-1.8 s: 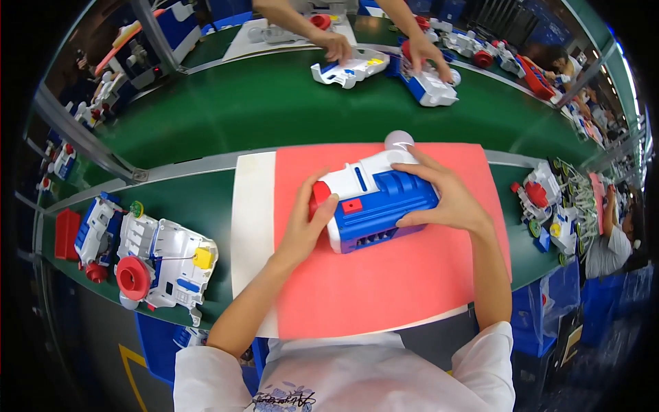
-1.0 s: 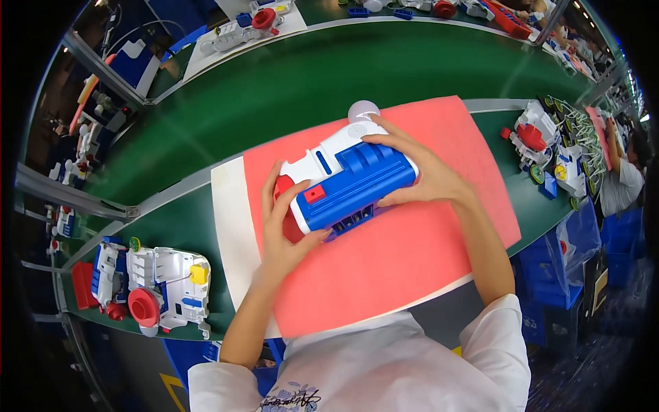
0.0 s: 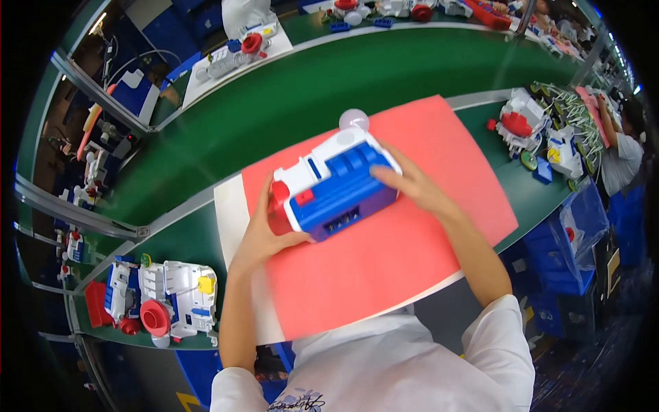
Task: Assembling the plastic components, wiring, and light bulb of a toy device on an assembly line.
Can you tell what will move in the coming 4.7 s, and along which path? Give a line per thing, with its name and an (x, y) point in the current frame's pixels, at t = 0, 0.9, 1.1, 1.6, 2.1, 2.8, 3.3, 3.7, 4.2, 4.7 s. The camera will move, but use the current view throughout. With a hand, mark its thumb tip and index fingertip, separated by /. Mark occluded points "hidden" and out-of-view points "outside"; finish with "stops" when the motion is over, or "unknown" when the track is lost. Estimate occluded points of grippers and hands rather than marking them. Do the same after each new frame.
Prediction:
assembled white and blue toy with bulb: (335, 185) (380, 245) (376, 248) (375, 255) (378, 254) (377, 257) (380, 259) (374, 257) (378, 251) (383, 235)
left hand: (304, 227)/(270, 170) (351, 295)/(332, 231) (359, 300)/(355, 245) (360, 312)/(354, 255) (365, 312)/(359, 254) (375, 313)/(367, 253) (372, 314)/(368, 261) (370, 305)/(362, 255) (358, 290)/(349, 235) (348, 278)/(348, 219)
right hand: (375, 172)/(377, 139) (396, 268)/(405, 204) (398, 277)/(415, 197) (400, 288)/(449, 197) (395, 291)/(393, 282) (408, 297)/(399, 284) (409, 296)/(395, 288) (397, 289)/(397, 241) (406, 295)/(407, 253) (435, 241)/(448, 182)

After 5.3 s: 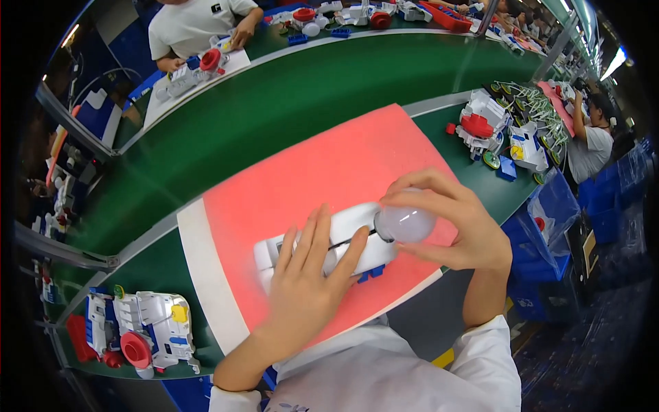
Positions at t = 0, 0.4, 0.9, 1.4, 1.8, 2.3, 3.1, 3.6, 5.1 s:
assembled white and blue toy with bulb: (332, 245) (333, 247) (337, 247) (340, 246) (336, 251) (342, 252) (332, 244) (277, 248) (173, 141)
left hand: (351, 276)/(359, 231) (350, 275)/(374, 232) (351, 276)/(374, 237) (357, 273)/(376, 227) (352, 281)/(350, 226) (340, 287)/(306, 236) (373, 260)/(331, 216) (209, 261)/(225, 207) (177, 128)/(158, 111)
right hand: (405, 249)/(389, 205) (420, 241)/(397, 206) (425, 241)/(405, 197) (409, 239)/(402, 183) (404, 273)/(413, 163) (356, 277)/(371, 207) (391, 235)/(395, 176) (306, 308)/(335, 201) (296, 275)/(313, 231)

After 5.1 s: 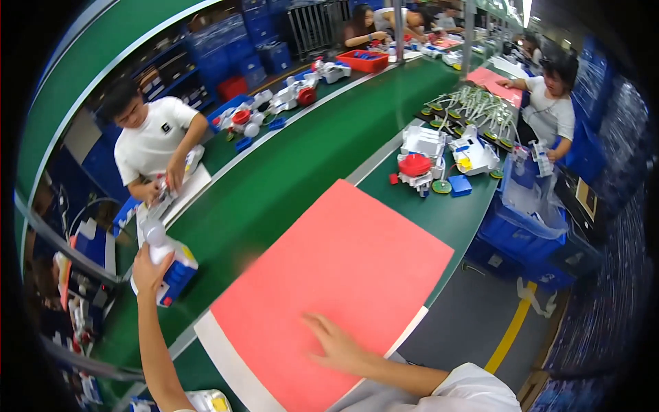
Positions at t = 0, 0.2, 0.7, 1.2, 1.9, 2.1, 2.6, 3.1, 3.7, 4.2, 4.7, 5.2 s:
assembled white and blue toy with bulb: (170, 268) (171, 269) (124, 301) stops
white toy shell half with circuit board: (169, 409) (169, 409) (169, 409) (169, 409) (183, 387) (179, 362) (280, 313) stops
white toy shell half with yellow block: (209, 403) (209, 403) (209, 403) (242, 404) (260, 391) (281, 380) (342, 366) stops
red nozzle with white mechanism: outside outside outside outside outside (212, 395) (291, 345) (296, 349) (296, 349) (296, 349) (284, 333) (252, 307)
frosted light bulb: outside outside outside outside outside (167, 384) (242, 316) (240, 334) (224, 324) (215, 369) (230, 392) (244, 408)
small blue wired box: hidden hidden hidden outside outside outside outside (210, 283) (394, 232) (357, 238) stops
round yellow and green wired disc: (158, 393) (158, 393) (158, 393) (158, 393) (161, 355) (155, 308) (281, 272) (285, 275) (355, 283) (259, 276) stops
left hand: (170, 255)/(149, 242) (170, 259)/(153, 247) (144, 401)/(136, 403) outside (193, 405)/(183, 411) (186, 365)/(170, 371) (268, 313)/(250, 306) (260, 332)/(240, 321) (238, 323)/(220, 309) (228, 370)/(217, 356) (245, 393)/(238, 380) outside/(259, 403)
right hand: (301, 350)/(303, 312) (306, 347)/(301, 318) (281, 376)/(258, 353) (230, 361)/(242, 356) (230, 358)/(215, 344) (260, 324)/(244, 311) (361, 318)/(351, 292) (228, 282)/(223, 263) (394, 246)/(398, 220) (325, 279)/(301, 255) (304, 352)/(261, 320) (247, 331)/(233, 287)

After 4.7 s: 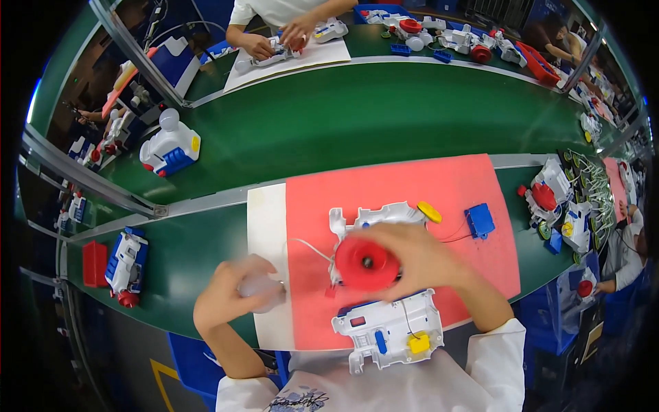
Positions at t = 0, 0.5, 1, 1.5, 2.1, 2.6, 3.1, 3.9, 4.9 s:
red nozzle with white mechanism: (366, 263) (343, 212) (333, 231) (343, 273) (310, 219) (310, 219) (307, 232) (327, 260) (311, 237)
frosted light bulb: (262, 293) (265, 317) (266, 252) (243, 211) (279, 177) (268, 156) (239, 207) (406, 188) (428, 193)
small blue wired box: (479, 220) (479, 220) (479, 220) (479, 220) (468, 240) (420, 310) stops
round yellow and green wired disc: (429, 212) (429, 212) (429, 212) (429, 212) (419, 194) (405, 303) stops
left hand: (275, 299)/(274, 280) (278, 327)/(280, 314) (278, 262)/(267, 255) (276, 251)/(252, 221) (289, 178)/(278, 161) (279, 159)/(261, 135) (242, 204)/(228, 189) (397, 190)/(408, 156) (305, 254)/(294, 208)
right hand: (373, 295)/(354, 237) (333, 241)/(339, 180) (335, 257)/(326, 216) (377, 288)/(350, 222) (432, 209)/(434, 209) (369, 282)/(356, 240) (298, 227)/(301, 203) (341, 264)/(342, 241) (423, 195)/(422, 172)

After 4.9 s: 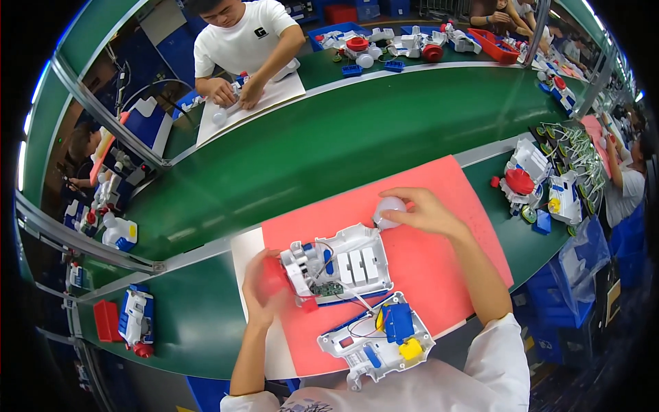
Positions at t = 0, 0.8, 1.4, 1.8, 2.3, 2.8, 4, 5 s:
red nozzle with white mechanism: (283, 276) (280, 278) (288, 268) (286, 265) (285, 266) (287, 267) (297, 288) (298, 281)
frosted light bulb: (390, 212) (369, 210) (346, 224) stops
left hand: (285, 291)/(269, 251) (274, 286)/(264, 254) (283, 259)/(280, 234) (307, 258)/(282, 231) (284, 258)/(278, 231) (297, 272)/(279, 239) (324, 295)/(291, 270) (321, 281)/(283, 264)
right hand: (386, 215)/(383, 192) (372, 220)/(362, 200) (323, 279)/(303, 229) (323, 289)/(293, 226) (324, 274)/(301, 224) (336, 286)/(333, 279) (334, 309)/(337, 294) (331, 295)/(335, 286)

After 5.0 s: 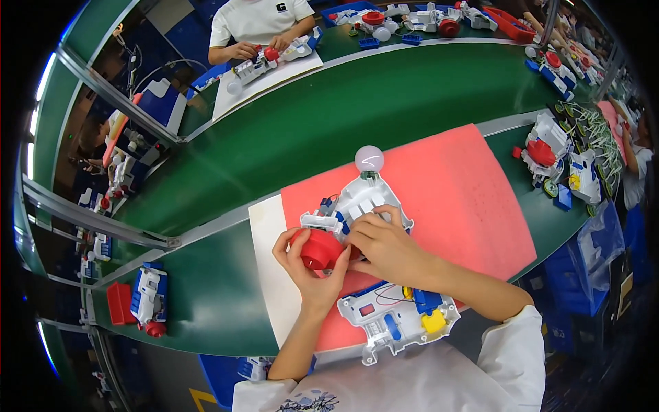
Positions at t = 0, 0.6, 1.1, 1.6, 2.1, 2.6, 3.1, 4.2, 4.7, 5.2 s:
red nozzle with white mechanism: (319, 245) (301, 231) (312, 236) (309, 220) (309, 228) (327, 211) (344, 208) (333, 225) (335, 227) (334, 243)
left hand: (342, 248)/(303, 229) (285, 228)/(275, 213) (274, 216)/(291, 208) (316, 218)/(293, 206) (292, 225)/(294, 204) (345, 242)/(328, 233) (367, 250)/(354, 233) (378, 276)/(353, 253) (316, 219)/(311, 203) (337, 240)/(331, 211)
right hand: (353, 263)/(356, 254) (350, 249)/(329, 203) (342, 243)/(322, 204) (347, 243)/(316, 196) (342, 253)/(307, 203) (356, 231)/(331, 179) (363, 232)/(353, 178) (360, 247)/(338, 197) (361, 248)/(335, 200) (367, 264)/(337, 211)

